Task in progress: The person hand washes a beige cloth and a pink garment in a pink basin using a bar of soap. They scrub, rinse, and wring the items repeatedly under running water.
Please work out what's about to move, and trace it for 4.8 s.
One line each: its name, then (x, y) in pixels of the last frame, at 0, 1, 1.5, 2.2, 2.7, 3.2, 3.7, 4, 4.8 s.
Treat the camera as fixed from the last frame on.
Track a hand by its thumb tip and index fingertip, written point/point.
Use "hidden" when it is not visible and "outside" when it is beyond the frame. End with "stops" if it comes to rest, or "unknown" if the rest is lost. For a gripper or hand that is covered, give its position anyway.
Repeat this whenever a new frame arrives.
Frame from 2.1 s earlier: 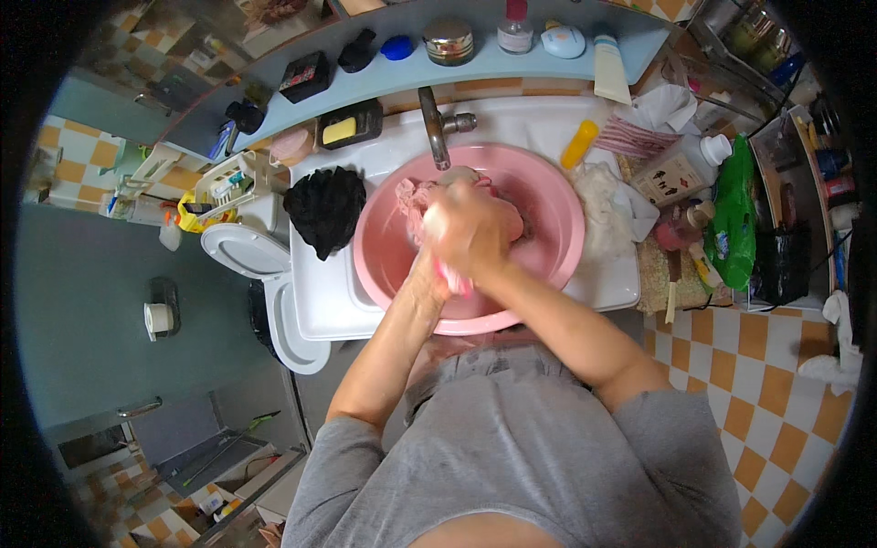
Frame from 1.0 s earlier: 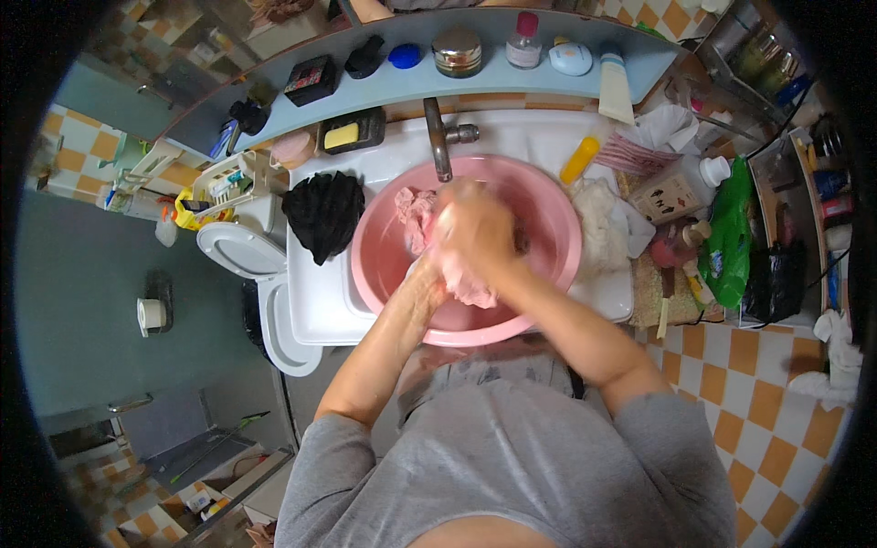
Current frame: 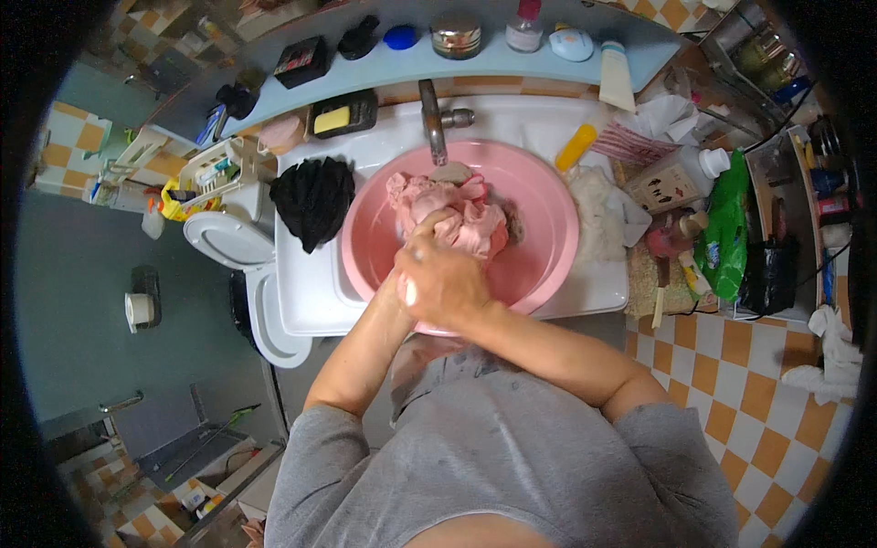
pink garment with dark pink trim: (455, 223) (455, 223) (440, 224) (438, 251) (463, 229) (408, 212) (422, 218) (438, 221) (451, 211)
white soap bar: (411, 290) (410, 272) (409, 249) (485, 235) (590, 255) (590, 228) (440, 252) (433, 294) (542, 217)
left hand: (443, 225)/(456, 209) (442, 217)/(465, 218) (445, 211)/(470, 212) (436, 217)/(470, 223) (392, 216)/(423, 203) (266, 202)/(286, 150) (442, 213)/(468, 205) (444, 219)/(471, 214) (507, 232)/(496, 207)
right hand: (429, 251)/(432, 232) (413, 250)/(420, 230) (404, 249)/(412, 233) (459, 233)/(465, 203) (608, 209)/(594, 193) (610, 174)/(590, 161) (415, 253)/(426, 237) (420, 266)/(428, 259) (511, 172)/(503, 167)

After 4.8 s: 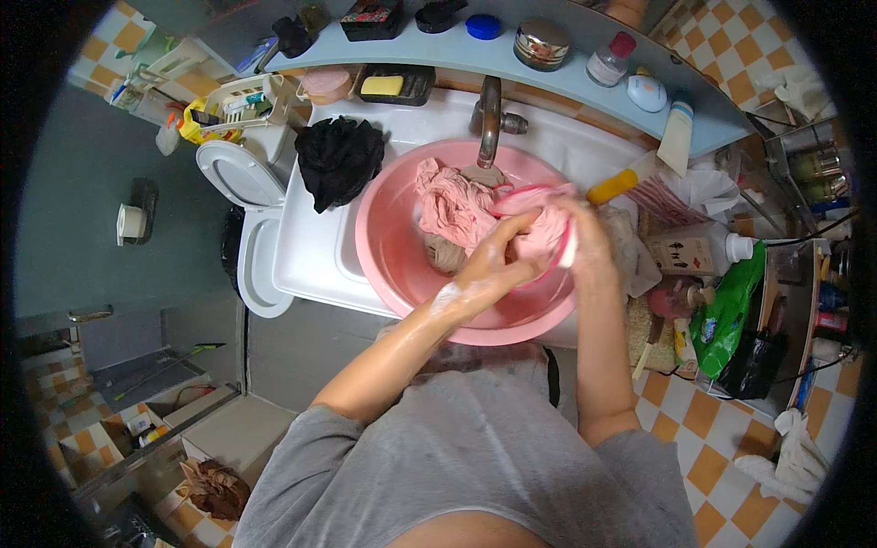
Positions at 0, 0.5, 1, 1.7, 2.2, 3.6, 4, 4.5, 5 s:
pink garment with dark pink trim: (482, 214) (457, 204) (456, 198) (479, 232) (484, 232) (479, 205) (463, 227) (476, 231) (455, 235)
white soap bar: (567, 248) (508, 218) (518, 245) (531, 281) (468, 271) hidden (560, 252) (502, 281) (407, 326)
left hand: (532, 253)/(527, 224) (497, 206)/(514, 208) (478, 217)/(502, 216) (464, 205)/(485, 208) (471, 200)/(503, 206) (458, 208)/(482, 209) (451, 239)/(450, 229) (489, 291)/(456, 282) (429, 219)/(459, 225)
right hand: (553, 195)/(545, 186) (492, 215)/(504, 206) (467, 218)/(480, 217) (527, 201)/(516, 208) (448, 290)/(457, 267) (426, 250)/(442, 237) (574, 202)/(557, 210) (507, 231)/(495, 222) (416, 331)/(409, 291)

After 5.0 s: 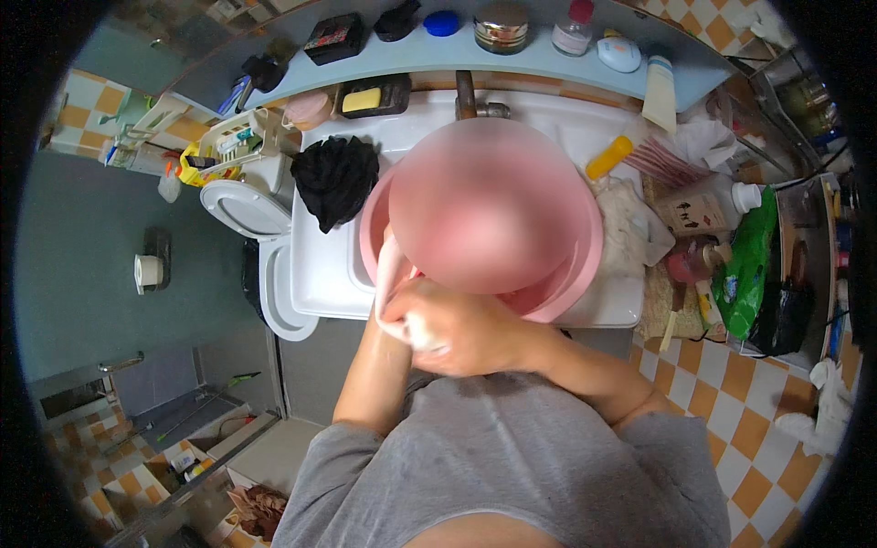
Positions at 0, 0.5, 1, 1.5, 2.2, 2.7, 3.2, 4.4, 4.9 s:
pink garment with dark pink trim: (452, 233) (462, 228) (452, 265) (455, 230) (479, 206) (455, 203) (453, 207) (486, 210) (473, 213)
white soap bar: (415, 330) (399, 262) (433, 254) (468, 245) (529, 249) (565, 236) (436, 271) hidden hidden
left hand: (426, 222)/(459, 222) (429, 223)/(453, 217) (404, 234)/(428, 220) (392, 209)/(415, 193) (445, 235)/(488, 230) (371, 192)/(437, 161) (468, 228)/(496, 195) (479, 222)/(486, 223) (461, 218)/(466, 213)
right hand: (425, 333)/(411, 296) (403, 268)/(398, 239) (515, 176)/(526, 162) (455, 280)/(437, 242) (498, 167)/(502, 149) (513, 159)/(513, 142) (441, 244)/(446, 224) (418, 267)/(413, 245) (428, 245)/(432, 231)

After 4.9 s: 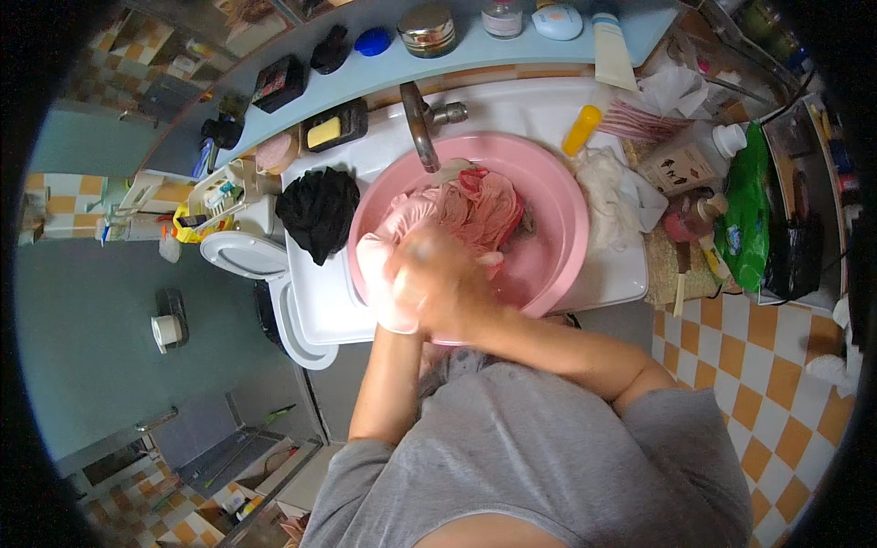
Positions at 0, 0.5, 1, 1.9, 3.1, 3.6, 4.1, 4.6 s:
pink garment with dark pink trim: (445, 222) (425, 262) (422, 241) (460, 157) (453, 223) (441, 223) (461, 225) (440, 218)
white soap bar: hidden (431, 199) (497, 190) (597, 111) hidden (454, 190) (535, 198) (446, 219)
left hand: (433, 230)/(440, 223) (429, 237)/(444, 235) (350, 223)/(369, 227) (363, 198)/(387, 185) (418, 215)/(465, 202) (439, 208)/(467, 199) (432, 216)/(466, 216) (438, 217)/(463, 207)
right hand: (406, 263)/(408, 248) (417, 234)/(424, 214) (476, 204)/(481, 189) (586, 49)/(514, 46) (493, 175)/(471, 184) (431, 203)/(443, 192) (503, 164)/(497, 166) (434, 227)/(441, 209)

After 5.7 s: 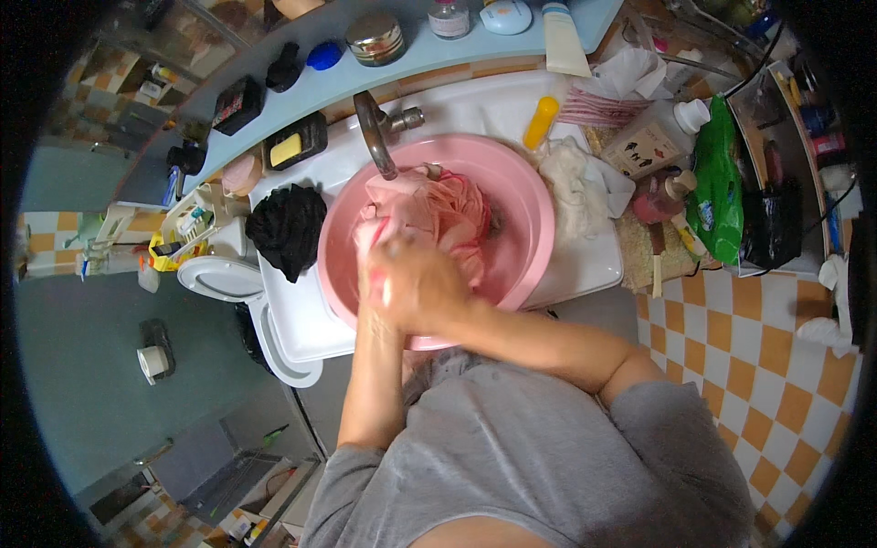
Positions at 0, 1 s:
white soap bar: (385, 290) (388, 351)
left hand: (384, 224)/(409, 213) (414, 235)/(432, 229)
right hand: (380, 259)/(384, 238) (385, 318)/(379, 303)

